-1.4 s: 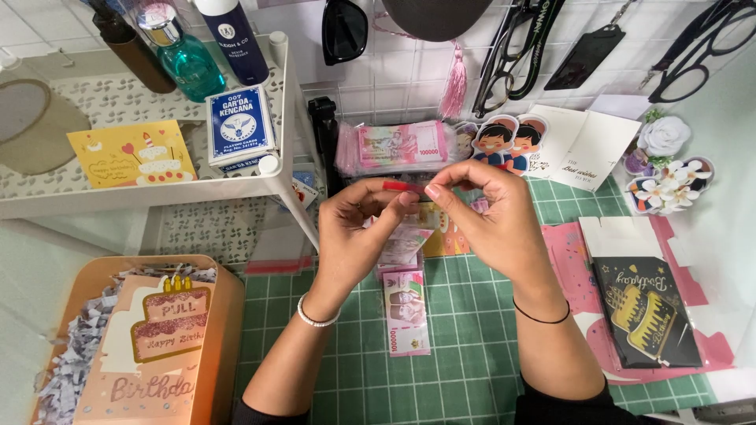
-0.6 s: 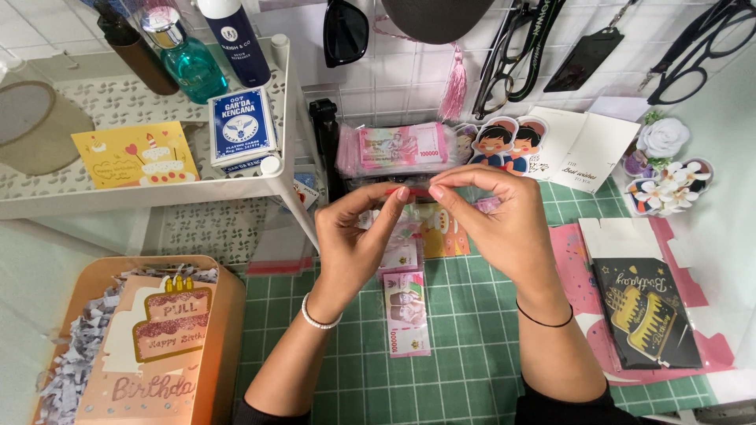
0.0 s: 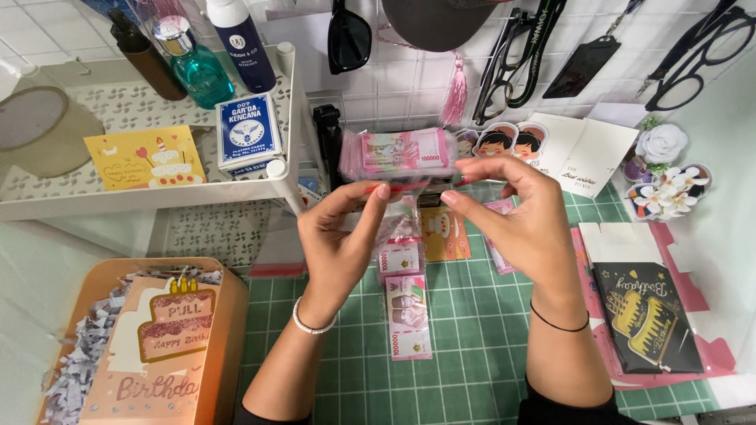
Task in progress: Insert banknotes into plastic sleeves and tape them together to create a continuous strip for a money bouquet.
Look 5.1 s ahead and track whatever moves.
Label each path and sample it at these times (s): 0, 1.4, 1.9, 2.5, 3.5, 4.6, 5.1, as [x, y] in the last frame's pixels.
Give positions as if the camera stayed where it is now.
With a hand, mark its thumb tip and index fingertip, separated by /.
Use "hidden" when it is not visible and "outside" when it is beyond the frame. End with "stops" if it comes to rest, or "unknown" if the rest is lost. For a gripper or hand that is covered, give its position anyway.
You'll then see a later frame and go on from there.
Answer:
strip of sleeved pink banknotes: [405, 283] [403, 262] [410, 283] [408, 285] [410, 280] stops
clear plastic piece with red adhesive strip: [402, 192] [466, 293] [412, 294] [408, 293] [409, 280] stops
left hand: [385, 189]/[391, 188] [389, 275]/[380, 262] [386, 278]/[384, 272] [383, 268]/[386, 268] [395, 294]/[391, 268] [392, 288]/[388, 266] [392, 285]/[386, 265]
right hand: [448, 196]/[462, 173] [495, 294]/[494, 284] [430, 305]/[429, 295] [424, 300]/[425, 290] [420, 289]/[422, 277] [425, 285]/[435, 268] [425, 287]/[436, 270]

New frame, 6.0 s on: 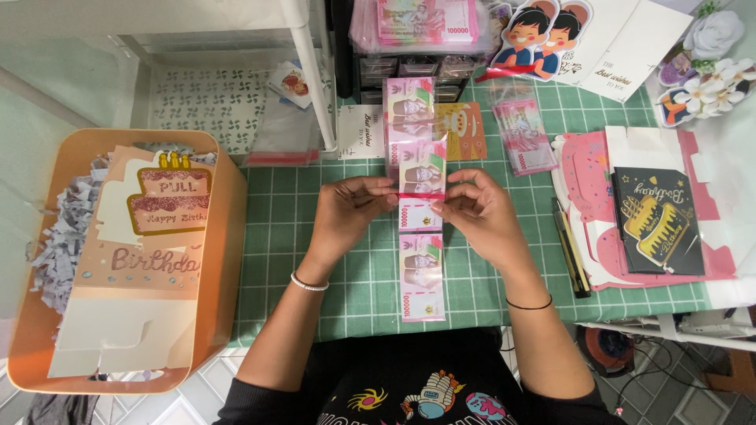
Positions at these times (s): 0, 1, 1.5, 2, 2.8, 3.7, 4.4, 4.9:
strip of sleeved pink banknotes: [419, 192] [424, 196] [418, 196] [417, 196] [417, 196] [413, 191] [417, 158] [423, 137]
left hand: [397, 199]/[392, 183] [385, 196]/[387, 176] [405, 195]/[395, 175] [406, 198]/[398, 176] [392, 192]/[388, 173] [391, 191]/[391, 179] [362, 173]/[371, 169] [381, 189]/[378, 168]
right hand: [433, 209]/[449, 180] [430, 193]/[451, 166] [425, 196]/[439, 168] [424, 196]/[440, 169] [431, 202]/[451, 166] [443, 316]/[432, 310] [488, 79]/[475, 73] unknown

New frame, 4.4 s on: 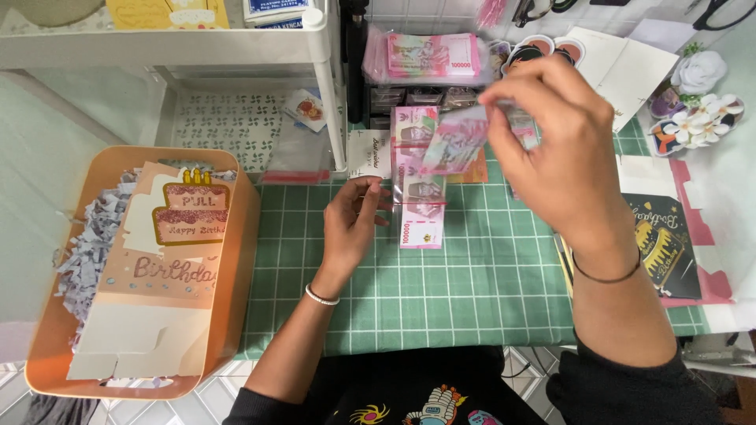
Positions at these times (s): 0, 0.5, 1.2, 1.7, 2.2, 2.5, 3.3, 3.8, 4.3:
strip of sleeved pink banknotes: [428, 175] [435, 156] [445, 128] [437, 120] [437, 127] [442, 136] [428, 128] [415, 150] [420, 152]
left hand: [376, 188]/[383, 185] [393, 203]/[391, 183] [389, 164]/[409, 128] [390, 162]/[391, 116] [390, 161]/[392, 116] [417, 179]/[413, 124] [407, 159]/[392, 124] [418, 197]/[394, 135] [417, 212]/[399, 146]

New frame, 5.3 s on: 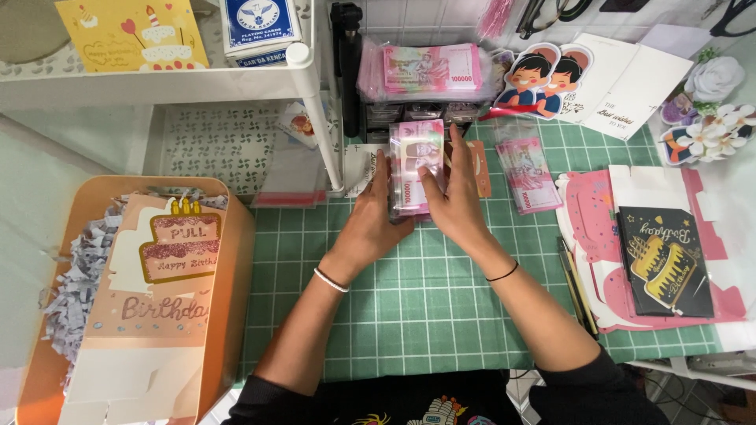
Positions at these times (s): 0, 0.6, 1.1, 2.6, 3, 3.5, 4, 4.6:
strip of sleeved pink banknotes: [416, 168] [418, 167] [420, 171] [424, 180] [422, 177] [425, 173] [431, 175] [441, 183]
left hand: [410, 228]/[379, 156] [426, 226]/[383, 146] [413, 172]/[383, 139] [418, 195]/[397, 144] [413, 186]/[379, 148] [399, 163]/[385, 149] [403, 152]/[402, 152] [415, 176]/[409, 157]
right hand: [425, 168]/[453, 126] [423, 165]/[449, 127] [437, 153]/[452, 130] [468, 179]/[482, 154] [422, 218]/[458, 169] [436, 156]/[442, 160] [443, 163]/[443, 167] [465, 168]/[463, 173]

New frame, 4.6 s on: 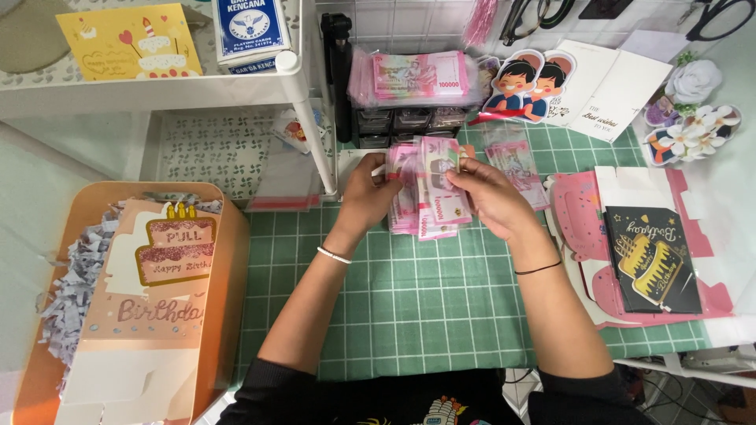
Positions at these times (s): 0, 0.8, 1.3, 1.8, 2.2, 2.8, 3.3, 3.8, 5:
strip of sleeved pink banknotes: [428, 188] [425, 192] [426, 198] [423, 201] [425, 204] [423, 206] [431, 203] [422, 221] [394, 193]
left hand: [402, 181]/[396, 163] [406, 188]/[404, 168] [404, 176]/[407, 172] [405, 183]/[395, 165] [417, 194]/[397, 162] [412, 196]/[411, 168] [415, 183]/[388, 144] [450, 210]/[436, 163] [392, 188]/[419, 156]
right hand: [451, 174]/[450, 178] [446, 181]/[445, 171] [436, 192]/[455, 171] [430, 195]/[453, 182] [430, 195]/[451, 182] [430, 195]/[440, 182] [444, 192]/[446, 168] [427, 204]/[429, 186] [415, 223]/[404, 212]

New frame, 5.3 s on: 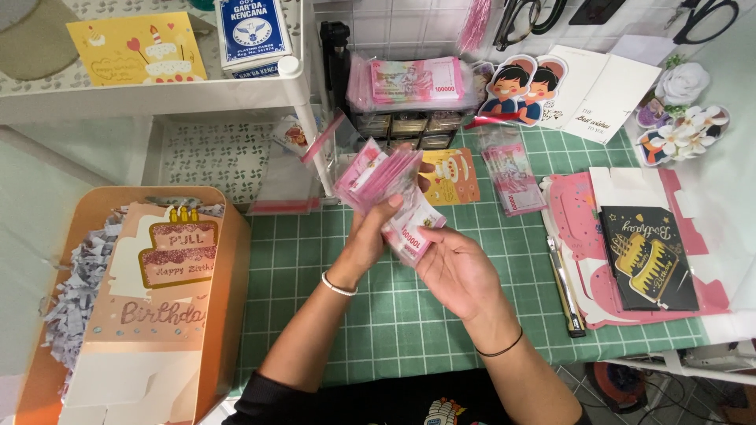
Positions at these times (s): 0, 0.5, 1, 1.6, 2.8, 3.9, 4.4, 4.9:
strip of sleeved pink banknotes: [392, 197] [392, 194] [390, 191] [387, 195] [391, 199] [398, 199] [411, 209] [407, 214]
left hand: [403, 203]/[421, 166] [415, 203]/[423, 167] [412, 212]/[423, 177] [394, 205]/[415, 163] [406, 205]/[430, 174] [405, 194]/[409, 175] [410, 208]/[412, 180] [378, 162]/[428, 188]
right hand: [419, 222]/[407, 210] [422, 219]/[405, 215] [417, 218]/[405, 215] [420, 219]/[409, 213] [426, 232]/[421, 209] [433, 249]/[438, 225] [439, 228]/[437, 223] [430, 219]/[446, 197]

